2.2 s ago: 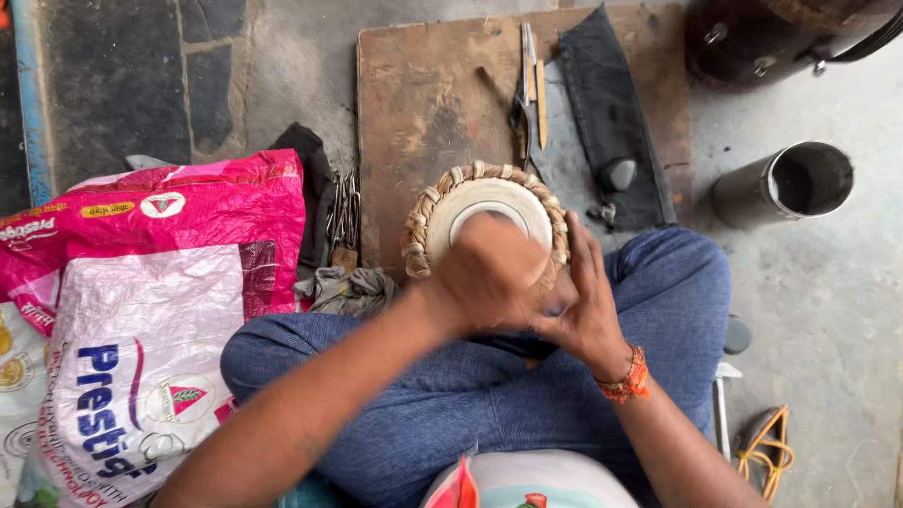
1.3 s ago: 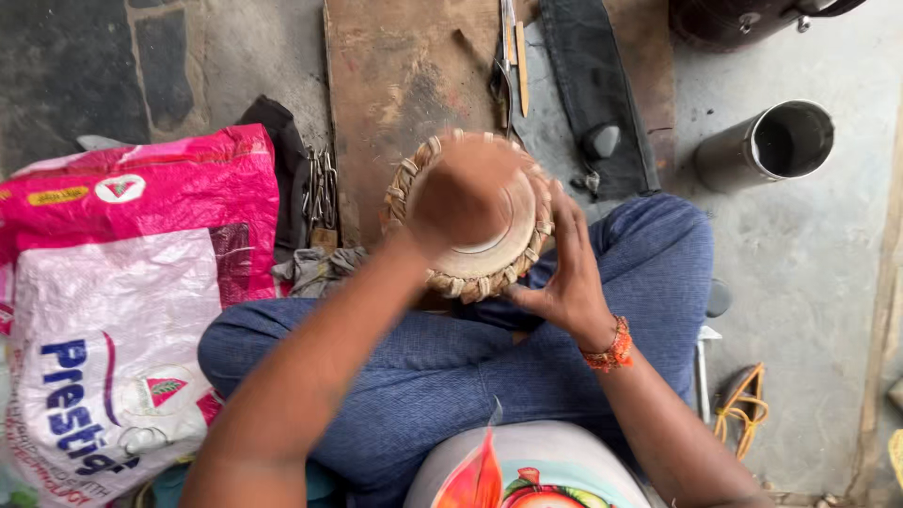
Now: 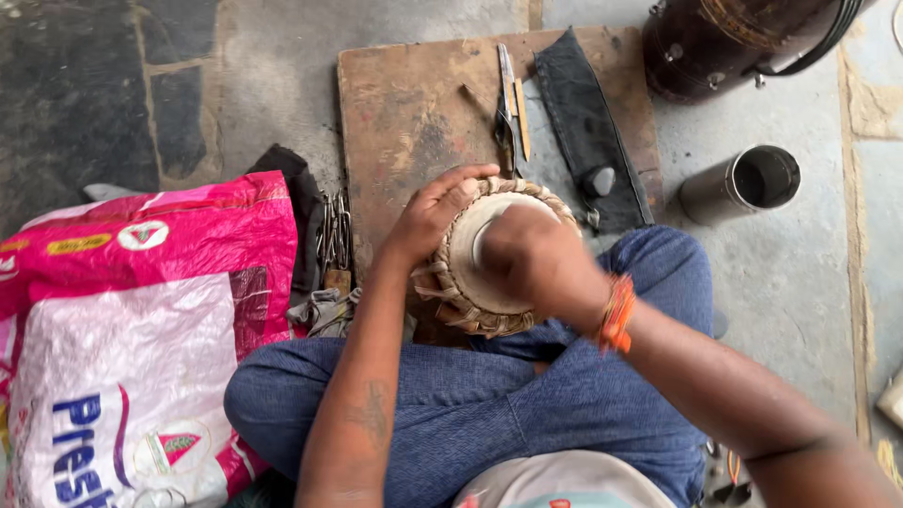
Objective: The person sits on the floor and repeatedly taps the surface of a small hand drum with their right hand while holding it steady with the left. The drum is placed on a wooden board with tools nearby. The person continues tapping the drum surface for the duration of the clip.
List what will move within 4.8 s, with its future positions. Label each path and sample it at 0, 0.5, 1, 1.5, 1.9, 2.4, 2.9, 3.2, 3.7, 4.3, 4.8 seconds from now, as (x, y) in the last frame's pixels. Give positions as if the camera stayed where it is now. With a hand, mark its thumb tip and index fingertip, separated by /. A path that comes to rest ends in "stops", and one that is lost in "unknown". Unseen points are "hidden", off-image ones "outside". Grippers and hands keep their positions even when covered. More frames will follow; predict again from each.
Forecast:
small hand drum with braided rim: (499, 251) (518, 259) (499, 256) (507, 252) (508, 251) (498, 251) (503, 244) (491, 252) (501, 245) (494, 253) (495, 245)
left hand: (469, 185)/(490, 172) (477, 203)/(497, 182) (458, 200)/(448, 187) (461, 209)/(478, 180) (459, 216)/(473, 183) (454, 209)/(443, 186) (452, 214)/(469, 179) (450, 208)/(462, 179) (452, 209)/(442, 193) (453, 210)/(445, 196) (449, 202)/(433, 200)
right hand: (488, 264)/(498, 251) (491, 264)/(484, 251) (483, 230)/(480, 209) (494, 305)/(485, 285) (495, 316)/(501, 294) (471, 230)/(489, 216) (466, 295)/(473, 282) (464, 252)/(471, 240) (458, 311)/(458, 298) (454, 270)/(440, 253) (465, 298)/(466, 279)

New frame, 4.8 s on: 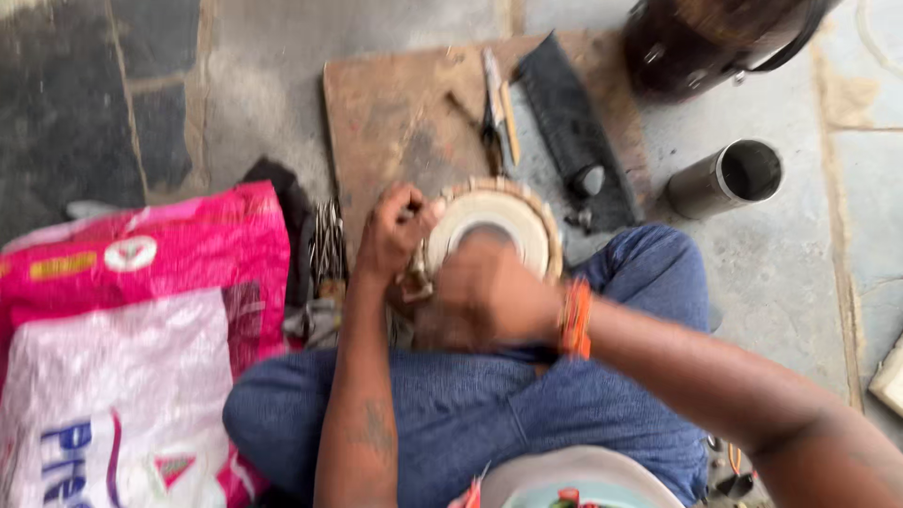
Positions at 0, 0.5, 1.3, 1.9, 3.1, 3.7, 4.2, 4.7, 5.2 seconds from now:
left hand: (439, 207)/(422, 206) (449, 217)/(459, 180) (443, 217)/(440, 172) (449, 214)/(440, 188) (439, 216)/(428, 186) (434, 210)/(443, 177) (440, 214)/(429, 185) (444, 202)/(429, 187) (443, 204)/(450, 179)
right hand: (458, 303)/(459, 284) (464, 230)/(485, 217) (464, 250)/(465, 234) (463, 242)/(467, 218) (451, 292)/(442, 269) (465, 240)/(458, 219) (447, 338)/(458, 307) (442, 259)/(458, 240) (464, 273)/(443, 247)

